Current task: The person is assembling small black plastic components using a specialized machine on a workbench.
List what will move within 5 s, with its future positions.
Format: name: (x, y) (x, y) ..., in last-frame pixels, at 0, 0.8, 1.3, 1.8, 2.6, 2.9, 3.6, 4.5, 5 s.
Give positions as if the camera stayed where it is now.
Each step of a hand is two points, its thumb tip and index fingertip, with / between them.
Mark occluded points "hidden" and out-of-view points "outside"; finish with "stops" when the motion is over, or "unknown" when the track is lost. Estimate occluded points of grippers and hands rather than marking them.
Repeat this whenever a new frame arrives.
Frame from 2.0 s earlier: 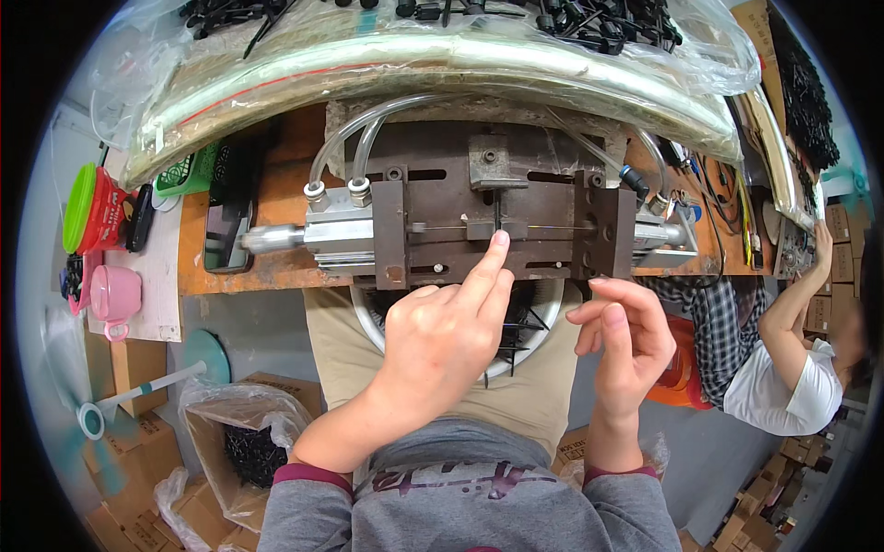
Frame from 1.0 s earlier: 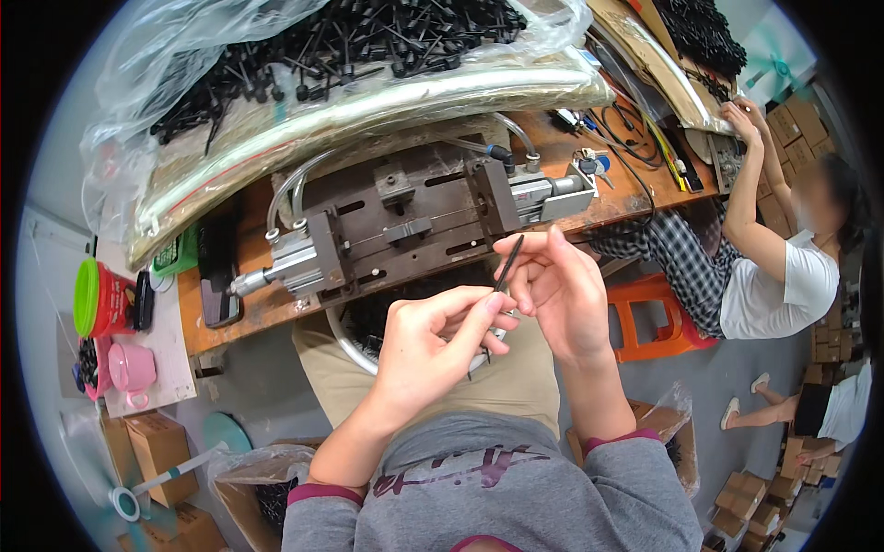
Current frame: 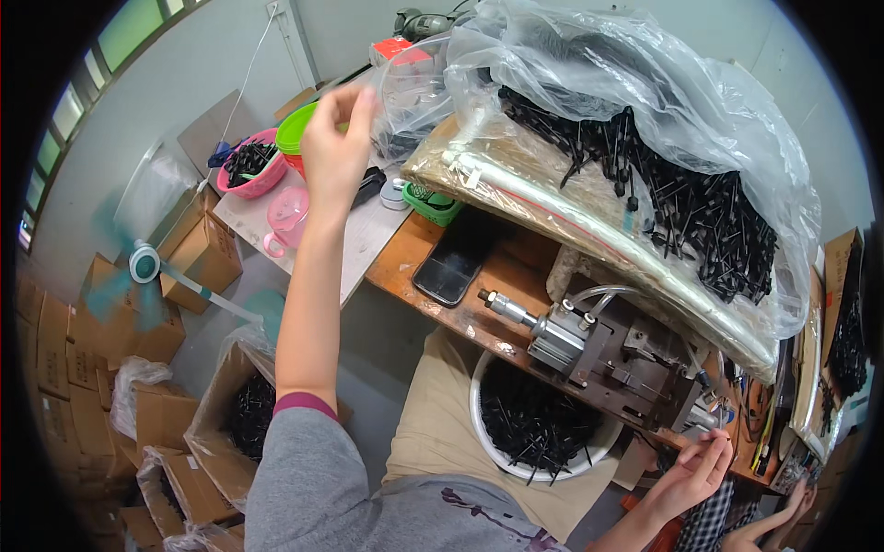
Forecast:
black plastic stem with cap: hidden (642, 431) (640, 437) (629, 438) (608, 440) (608, 442) (600, 451) stops
left hand: (368, 91)/(369, 96) (459, 187)/(461, 170) (435, 184)/(435, 164) (384, 222)/(379, 208) (563, 481)/(584, 464) (569, 474)/(583, 462) (559, 483)/(575, 470) stops
right hand: (724, 442)/(714, 432) (647, 431)/(636, 431) (651, 436)/(638, 436) (643, 436)/(646, 421) (639, 415)/(621, 419) (638, 417)/(622, 419) (627, 431)/(615, 429) (626, 434)/(614, 434) (634, 431)/(612, 423)

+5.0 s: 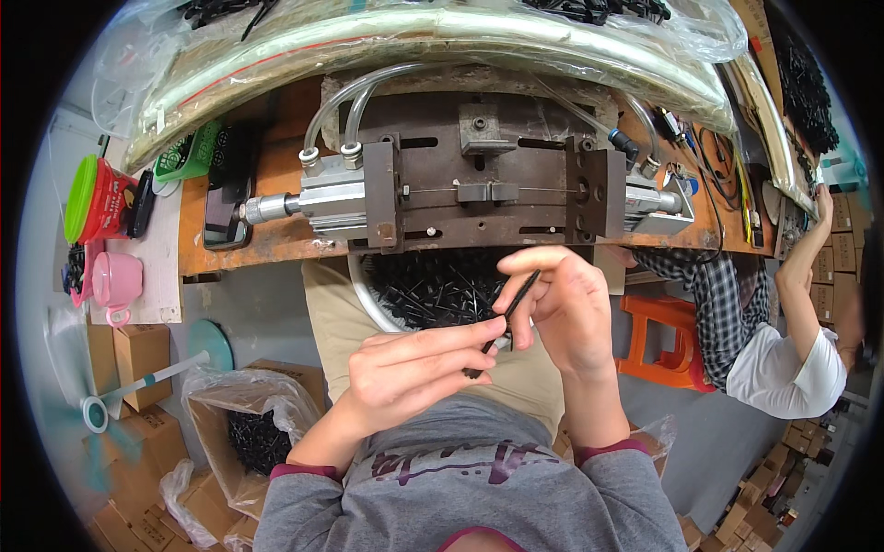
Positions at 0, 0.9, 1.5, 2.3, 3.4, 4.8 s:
black plastic stem with cap: (507, 315) (509, 311) (507, 300) (503, 287) (491, 184) (492, 185)
black plastic stem with cap: hidden hidden hidden hidden outside (588, 197)
left hand: (481, 385)/(484, 356) (498, 374)/(501, 341) (496, 360)/(504, 327) (475, 341)/(493, 311) (493, 267)/(492, 246) (490, 272)/(494, 242)
right hand: (544, 269)/(503, 270) (524, 276)/(506, 269) (510, 264)/(513, 244) (514, 243)/(510, 232) outside (568, 265)/(590, 217)

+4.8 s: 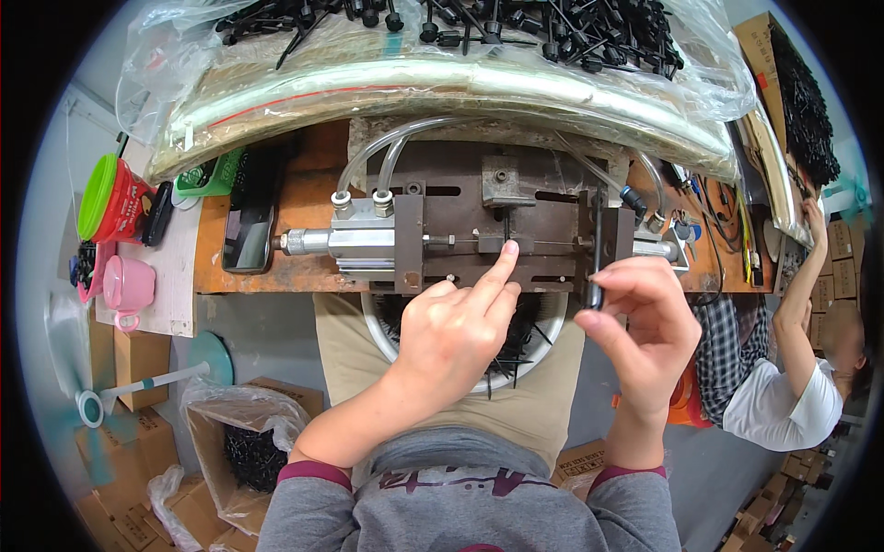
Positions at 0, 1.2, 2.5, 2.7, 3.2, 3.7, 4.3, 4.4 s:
black plastic stem with cap: (597, 257) (498, 257) hidden hidden hidden hidden hidden hidden
black plastic stem with cap: hidden (490, 20) (506, 232) (506, 232) (507, 239) hidden hidden hidden
bunch of black plastic stems: hidden hidden (557, 31) (565, 36) outside (680, 74) (652, 232) (655, 234)
left hand: (501, 316)/(507, 289) (507, 42)/(491, 25) (500, 313)/(505, 291) (498, 313)/(502, 292) (499, 326)/(505, 306) (487, 288)/(465, 167) (497, 327)/(507, 304) (499, 323)/(508, 300)
right hand: (575, 315)/(598, 273) (586, 191)/(591, 157) (562, 55)/(542, 30) (568, 53)/(556, 33) outside (636, 77)/(630, 62) (636, 231)/(633, 211) (638, 238)/(634, 217)

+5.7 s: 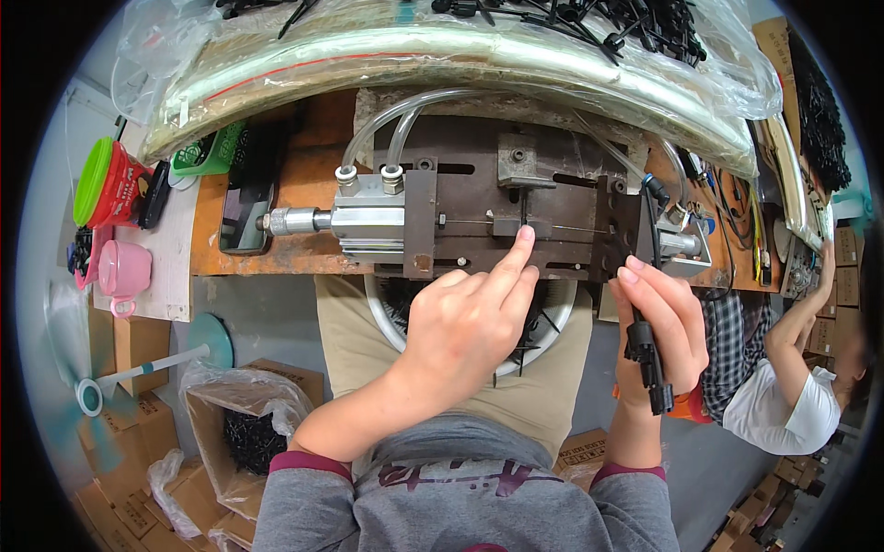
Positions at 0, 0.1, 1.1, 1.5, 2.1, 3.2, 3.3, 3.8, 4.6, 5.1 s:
bunch of black plastic stems: (645, 345) (640, 348) (630, 344) (582, 359) (614, 313) (628, 321) (623, 327) (566, 307) (581, 286) (519, 234)
black plastic stem with cap: hidden hidden (525, 219) (523, 243) hidden hidden hidden hidden hidden hidden
black plastic stem with cap: hidden hidden hidden hidden hidden (524, 220) (525, 220) (520, 249) hidden hidden
left hand: (512, 299)/(523, 274) (513, 299)/(525, 273) (513, 303)/(524, 275) (564, 393)/(588, 325) (510, 315)/(522, 289) (512, 302)/(521, 279) (511, 302)/(521, 277) (535, 361)/(557, 325) (523, 311)/(528, 277) (486, 17)/outside
right hand: (607, 287)/(623, 268) (606, 294)/(621, 270) (597, 288)/(626, 285) (581, 307)/(590, 270) (600, 266)/(620, 245) (607, 292)/(631, 279) (602, 294)/(629, 288) (569, 298)/(592, 281) (562, 310)/(578, 287) (512, 296)/(523, 282)

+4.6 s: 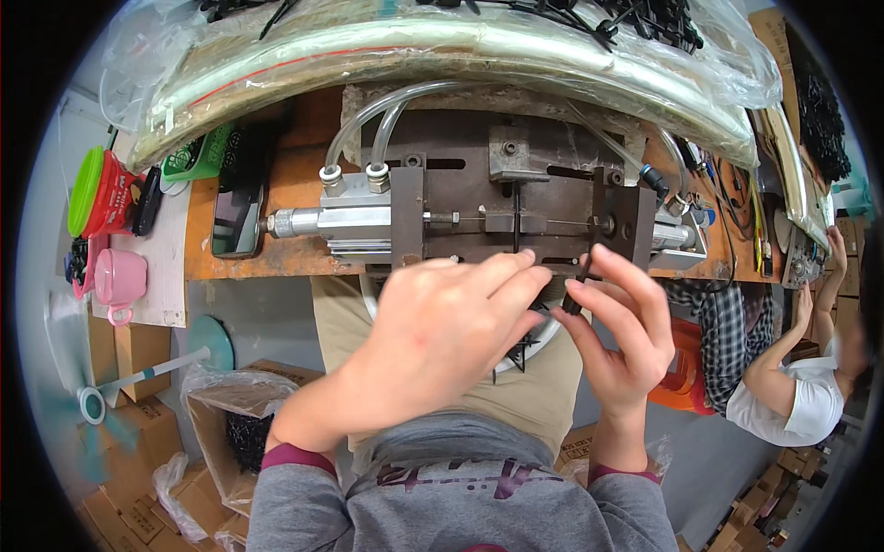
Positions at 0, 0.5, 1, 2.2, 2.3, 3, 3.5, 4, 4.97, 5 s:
bunch of black plastic stems: (579, 283) (514, 229) (516, 238) hidden hidden hidden hidden hidden hidden hidden
black plastic stem with cap: hidden outside outside (520, 218) (518, 213) hidden hidden hidden hidden hidden
bunch of black plastic stems: hidden hidden hidden (609, 10) outside (590, 307) (623, 300) (665, 331) (624, 316) (624, 317)
black plastic stem with cap: hidden hidden hidden hidden hidden (541, 315) (512, 236) (519, 215) hidden hidden
left hand: (518, 309)/(523, 274) (473, 6)/outside outside (512, 303)/(517, 277) (514, 300)/(519, 274) (538, 331)/(528, 287) (508, 319)/(513, 284) (511, 301)/(516, 274) stops
right hand: (560, 307)/(576, 284) (509, 293)/(518, 279) (589, 198)/(608, 177) (611, 25)/(611, 7) (625, 15)/(625, 3) (547, 328)/(539, 295) (588, 302)/(590, 275) (615, 337)/(625, 300) (576, 337)/(613, 272) (577, 337)/(613, 274)

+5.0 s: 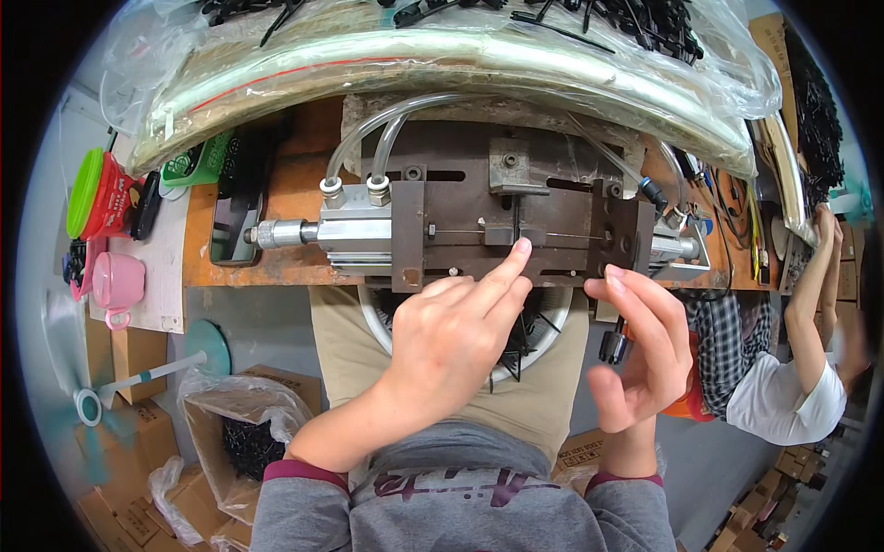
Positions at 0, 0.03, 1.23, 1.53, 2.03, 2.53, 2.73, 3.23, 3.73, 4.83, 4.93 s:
bunch of black plastic stems: (620, 328) (620, 329) (515, 253) hidden hidden hidden hidden hidden hidden hidden hidden
black plastic stem with cap: hidden hidden outside (577, 126) (515, 237) (516, 223) (515, 223) (514, 221) hidden hidden hidden
bunch of black plastic stems: hidden hidden hidden hidden (560, 10) (564, 19) outside outside outside (633, 12) outside
left hand: (505, 311)/(513, 287) (505, 312)/(513, 287) outside (512, 269)/(577, 228) (498, 335)/(517, 303) (504, 309)/(513, 287) (501, 310)/(510, 288) (499, 307)/(508, 285) (520, 222)/(531, 98) (498, 323)/(510, 289) (502, 321)/(510, 289)
right hand: (573, 349)/(609, 286) (574, 349)/(610, 288) (564, 225)/(587, 198) outside (583, 25)/(565, 2) (589, 23)/outside (589, 12)/outside outside outside (631, 21)/(637, 10) (641, 6)/outside

